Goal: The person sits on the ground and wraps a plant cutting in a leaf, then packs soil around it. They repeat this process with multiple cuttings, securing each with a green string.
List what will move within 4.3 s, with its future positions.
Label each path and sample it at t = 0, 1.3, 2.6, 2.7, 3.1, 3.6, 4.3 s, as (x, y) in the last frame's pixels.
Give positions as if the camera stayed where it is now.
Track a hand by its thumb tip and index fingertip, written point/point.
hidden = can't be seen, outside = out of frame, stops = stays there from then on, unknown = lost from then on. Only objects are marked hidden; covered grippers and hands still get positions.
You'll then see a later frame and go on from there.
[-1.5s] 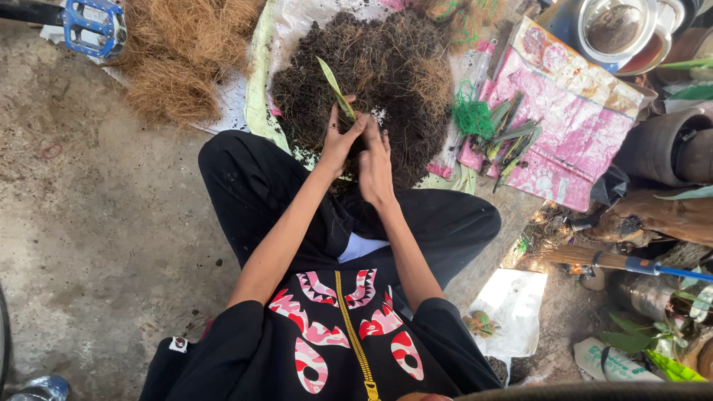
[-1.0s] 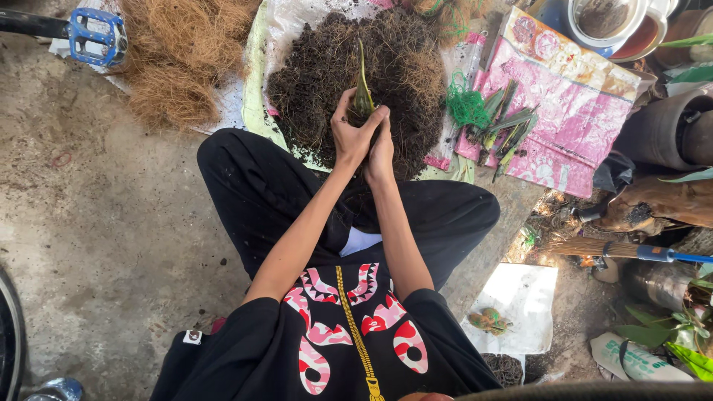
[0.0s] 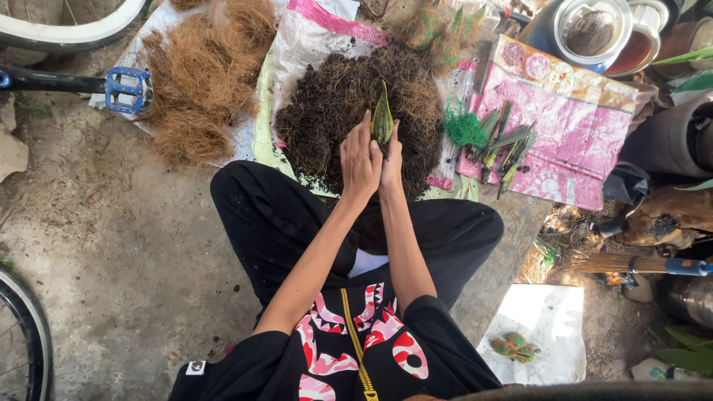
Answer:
snake plant cutting with soil ball: (382, 120) (351, 100) (311, 106) (309, 106) (309, 101) (322, 112) (333, 112)
left hand: (374, 139)/(365, 112) (335, 105)/(353, 127) (327, 119)/(323, 116) (328, 119)/(319, 113) (328, 116)/(301, 97) (311, 109)/(340, 111) (349, 115)/(352, 115)
right hand: (396, 125)/(369, 122) (362, 123)/(365, 100) (372, 156)/(372, 144) (367, 154)/(369, 139) (379, 171)/(373, 163) (351, 134)/(350, 120) (383, 126)/(380, 109)

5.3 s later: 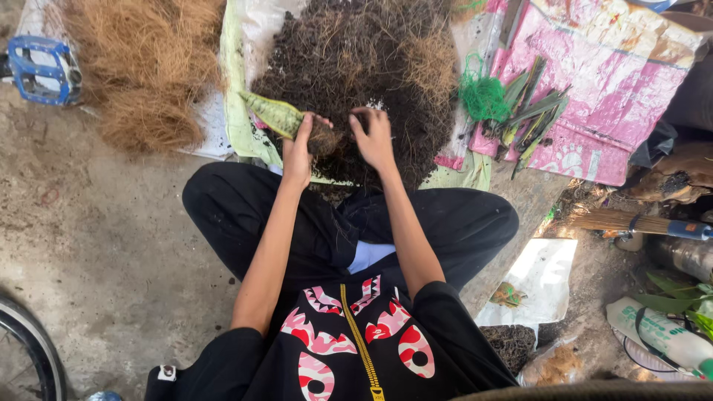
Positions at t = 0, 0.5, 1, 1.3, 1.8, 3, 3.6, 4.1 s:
snake plant cutting with soil ball: (297, 126) (322, 118) (323, 122) (336, 125) (337, 107) (365, 126) (279, 80) (302, 83)
left hand: (313, 119)/(319, 118) (323, 128)/(329, 122) (321, 128)/(330, 120) (336, 121)/(343, 113) (375, 132)/(357, 103) (396, 151)/(357, 124) (309, 100)/(269, 71) (319, 114)/(299, 91)
right hand: (354, 115)/(359, 104) (377, 140)/(375, 125) (393, 114)/(386, 106) (363, 146)/(361, 129) (418, 143)/(424, 103) (402, 131)/(378, 116) (373, 123)/(381, 107) (351, 126)/(360, 111)

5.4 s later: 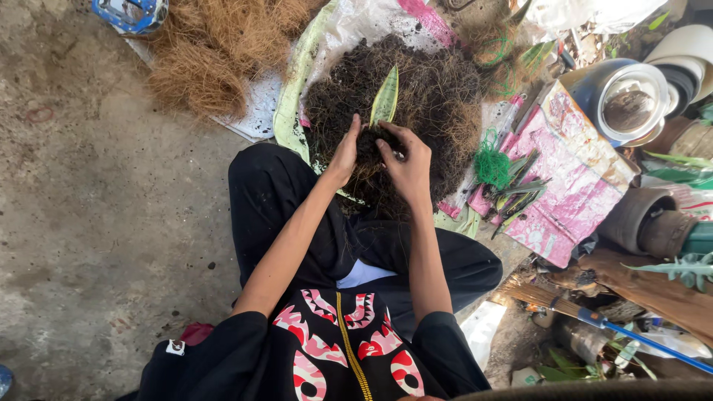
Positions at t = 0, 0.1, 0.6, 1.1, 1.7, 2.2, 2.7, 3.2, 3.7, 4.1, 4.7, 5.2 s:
snake plant cutting with soil ball: (380, 118) (379, 117) (371, 116) (355, 112) (355, 137) (366, 111) (348, 110) (345, 113) (345, 116) (348, 119) (369, 130) (396, 146)
left hand: (353, 120)/(359, 124) (355, 119)/(364, 123) (375, 129)/(377, 129) (376, 136)/(372, 130) (381, 138)/(377, 123) (384, 140)/(373, 123) (367, 133)/(354, 118) (364, 132)/(351, 118) (365, 135)/(359, 127) (363, 133)/(359, 124) (365, 127)/(376, 138) (399, 154)/(396, 147)
right hand: (379, 142)/(383, 122) (379, 140)/(384, 121) (387, 137)/(390, 120) (398, 148)/(391, 139) (380, 154)/(373, 139) (393, 151)/(385, 138) (396, 163)/(407, 149) (394, 184)/(396, 174) (399, 158)/(405, 143) (382, 166)/(391, 151) (417, 158)/(420, 149) (407, 188)/(415, 173)

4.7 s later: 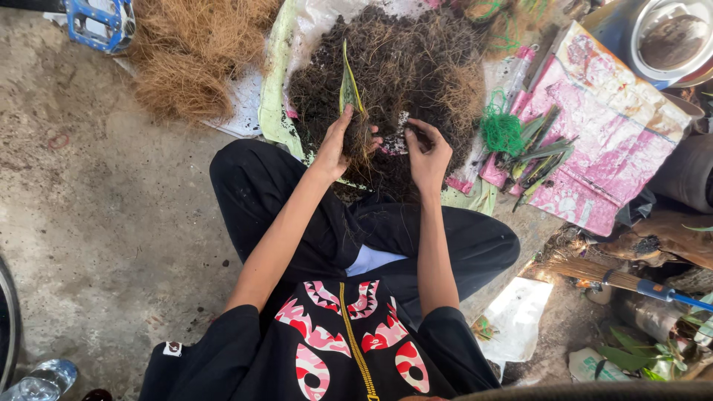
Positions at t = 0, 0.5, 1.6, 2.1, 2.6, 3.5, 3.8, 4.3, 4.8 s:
snake plant cutting with soil ball: (353, 109) (377, 121) (403, 152) (342, 106) (330, 105) (326, 116) (343, 116) (345, 116) (360, 118)
left hand: (347, 106)/(363, 117) (383, 130)/(383, 124) (424, 171)/(417, 151) (361, 126)/(354, 107) (350, 122)/(344, 107) (340, 118)/(317, 101) (346, 117)/(346, 117) (355, 121)/(353, 115) (365, 113)/(364, 108)
right hand: (407, 132)/(410, 122) (393, 165)/(398, 148) (425, 151)/(400, 131) (398, 142)/(406, 127) (406, 112)/(419, 87) (399, 155)/(404, 139) (395, 141)/(395, 130) (371, 143)/(375, 129) (403, 143)/(403, 128)

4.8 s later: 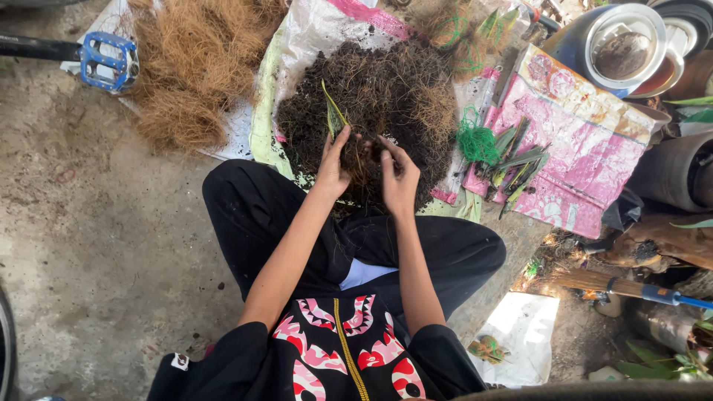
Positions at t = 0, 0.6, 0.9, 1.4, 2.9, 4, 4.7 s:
snake plant cutting with soil ball: (344, 136) (363, 122) (403, 130) (415, 167) (326, 138) (327, 135) (330, 140)
left hand: (348, 131)/(348, 128) (386, 141)/(370, 120) (426, 167)/(405, 139) (434, 174)/(420, 150) (336, 145)/(335, 136) (335, 140)/(336, 134) (338, 144)/(339, 140)
right hand: (384, 154)/(383, 141) (411, 160)/(409, 135) (427, 147)/(397, 135) (444, 158)/(418, 147) (402, 148)/(411, 121) (406, 145)/(407, 136) (423, 143)/(424, 137)

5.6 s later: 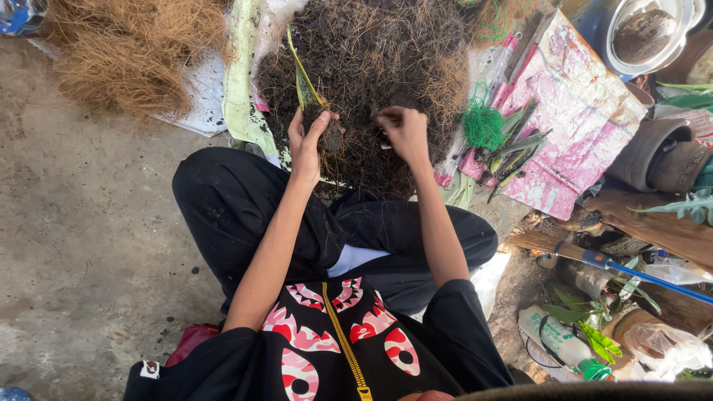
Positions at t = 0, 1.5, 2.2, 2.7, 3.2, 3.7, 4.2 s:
snake plant cutting with soil ball: (313, 107) (314, 98) (370, 111) (419, 137) (411, 144) (402, 145) (379, 142)
left hand: (325, 114)/(325, 106) (335, 124)/(315, 100) (382, 117)/(368, 93) (443, 173)/(427, 139) (441, 171)/(427, 140) (428, 167)/(415, 147) (421, 176)/(419, 147)
right hand: (384, 115)/(383, 111) (378, 117)/(380, 103) (412, 162)/(407, 125) (459, 136)/(407, 112) (442, 137)/(408, 112) (436, 132)/(388, 133) (420, 142)/(379, 123)

